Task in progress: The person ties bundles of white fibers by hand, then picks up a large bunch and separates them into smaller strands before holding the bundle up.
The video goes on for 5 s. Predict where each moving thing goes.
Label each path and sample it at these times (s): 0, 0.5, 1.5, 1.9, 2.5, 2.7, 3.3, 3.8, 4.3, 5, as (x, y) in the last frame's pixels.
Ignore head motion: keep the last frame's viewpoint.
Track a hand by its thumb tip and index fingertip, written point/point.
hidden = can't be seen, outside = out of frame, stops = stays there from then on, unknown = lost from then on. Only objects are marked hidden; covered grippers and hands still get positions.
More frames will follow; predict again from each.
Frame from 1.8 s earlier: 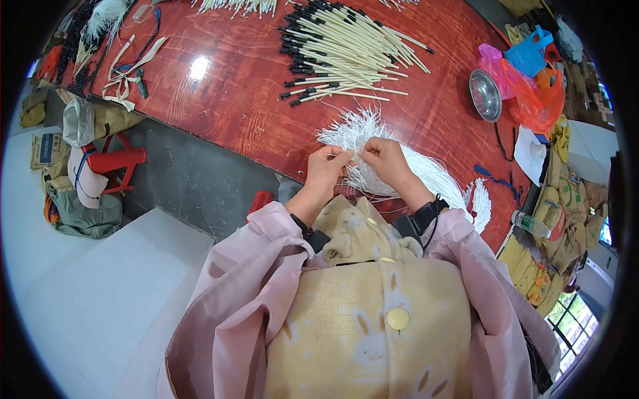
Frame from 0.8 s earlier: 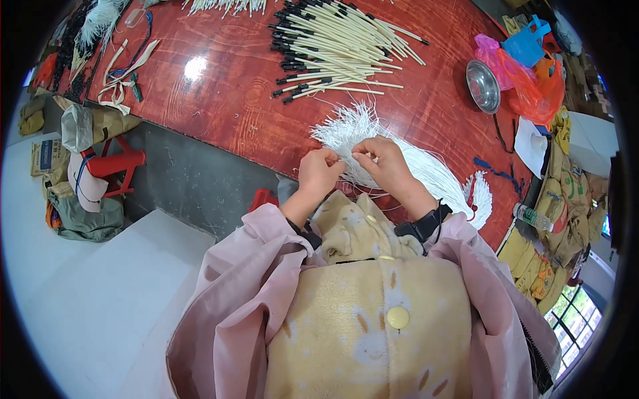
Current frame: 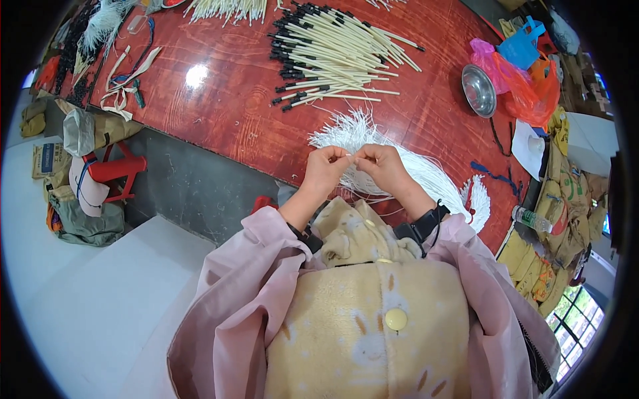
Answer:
left hand: (351, 160)/(351, 161) (361, 163)/(358, 164) (349, 162)/(347, 166) (349, 164)/(348, 167) (320, 132)/(325, 134) (126, 6)/outside (321, 157)/(317, 158) (340, 163)/(336, 162) (343, 164)/(342, 167) (347, 163)/(343, 163)

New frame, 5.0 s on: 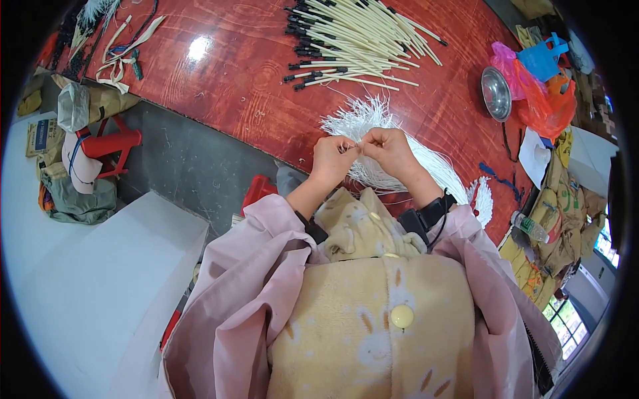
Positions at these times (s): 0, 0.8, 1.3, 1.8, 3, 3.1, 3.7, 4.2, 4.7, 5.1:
bundle of white fiber strings: (417, 159) (419, 157) (419, 158) (419, 157) (424, 161) (425, 161) (428, 163) (418, 159) (422, 153) (426, 169)
left hand: (359, 149)/(355, 149) (354, 148)/(354, 143) (352, 147)/(353, 142) (359, 152)/(358, 150) (364, 159)/(367, 161) (364, 160)/(368, 162) (344, 136)/(337, 136) (353, 140)/(351, 141) (350, 129)/(352, 136) (354, 133)/(355, 138)
right hand: (363, 146)/(364, 148) (362, 144)/(366, 140) (364, 147)/(368, 145) (365, 149)/(368, 148) (381, 136)/(382, 144) (383, 134)/(383, 143) (378, 134)/(383, 120) (359, 142)/(360, 132) (369, 133)/(374, 136) (366, 141)/(372, 144)

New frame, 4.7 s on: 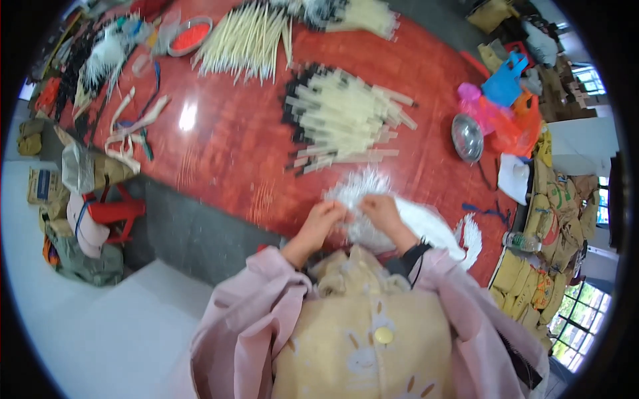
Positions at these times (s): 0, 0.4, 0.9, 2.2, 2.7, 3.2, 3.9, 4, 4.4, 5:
bundle of white fiber strings: (407, 215) (413, 227) (407, 225) (410, 231) (409, 225) (407, 225) (405, 225) (404, 224) (405, 226) (413, 225)
left hand: (345, 208)/(347, 213) (348, 209)/(350, 213) (285, 60)/(310, 40) (348, 218)/(344, 220) (349, 214)/(349, 217) (348, 224)/(349, 227) (345, 221)/(347, 225) (341, 221)/(344, 224) (346, 221)/(350, 226) (353, 223)/(348, 225)
right hand: (361, 207)/(365, 208) (359, 213)/(364, 215) (358, 216)/(363, 217) (352, 222)/(355, 220) (352, 218)/(353, 219) (348, 220)/(349, 219) (345, 220)/(347, 220) (345, 220)/(347, 219) (347, 227)/(351, 226) (346, 226)/(352, 224)

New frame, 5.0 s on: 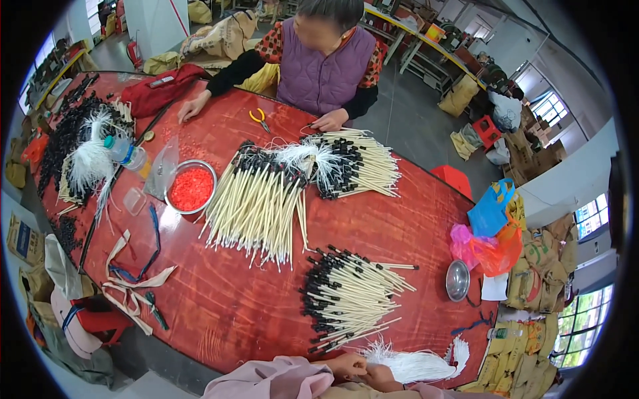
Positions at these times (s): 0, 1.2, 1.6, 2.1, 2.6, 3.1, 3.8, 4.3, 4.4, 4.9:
left hand: (365, 373)/(360, 373) (371, 372)/(367, 373) (371, 370)/(366, 371) (368, 365)/(364, 369) (367, 366)/(364, 370) (367, 363)/(363, 367) (355, 353)/(355, 351) (329, 365)/(329, 366) (321, 362)/(320, 364) (337, 365)/(335, 362)
right hand: (359, 374)/(361, 370) (364, 385)/(366, 379) (361, 382)/(366, 379) (360, 376)/(365, 376) (359, 377)/(363, 377) (360, 373)/(364, 375) (357, 367)/(360, 367) (368, 375)/(372, 373) (370, 377)/(373, 374) (376, 375)/(378, 372)

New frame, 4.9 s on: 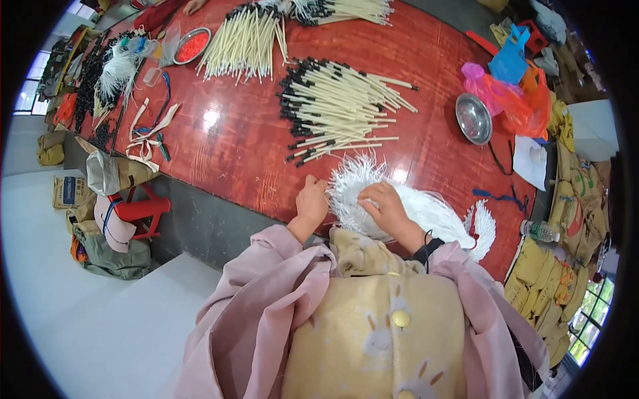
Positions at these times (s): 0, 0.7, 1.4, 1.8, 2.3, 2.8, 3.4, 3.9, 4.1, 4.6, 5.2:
bundle of white fiber strings: (411, 206) (409, 206) (401, 204) (403, 203) (396, 204) (397, 204) (398, 204) stops
left hand: (326, 194)/(323, 190) (342, 191)/(342, 190) (328, 198)/(323, 193) (324, 195)/(318, 189) (328, 198)/(326, 196) (335, 196)/(334, 191) (340, 197)/(338, 199) (340, 209)/(337, 210) (328, 208)/(324, 205) (336, 205)/(336, 195) (344, 203)/(343, 203)
right hand: (362, 204)/(364, 200) (350, 199)/(353, 197) (349, 193)/(350, 194) (353, 189)/(354, 189) (340, 202)/(339, 196) (343, 199)/(342, 199) (344, 201)/(343, 200) (347, 193)/(351, 195) (351, 187)/(354, 187) (351, 199)/(352, 190) (350, 206)/(355, 205)

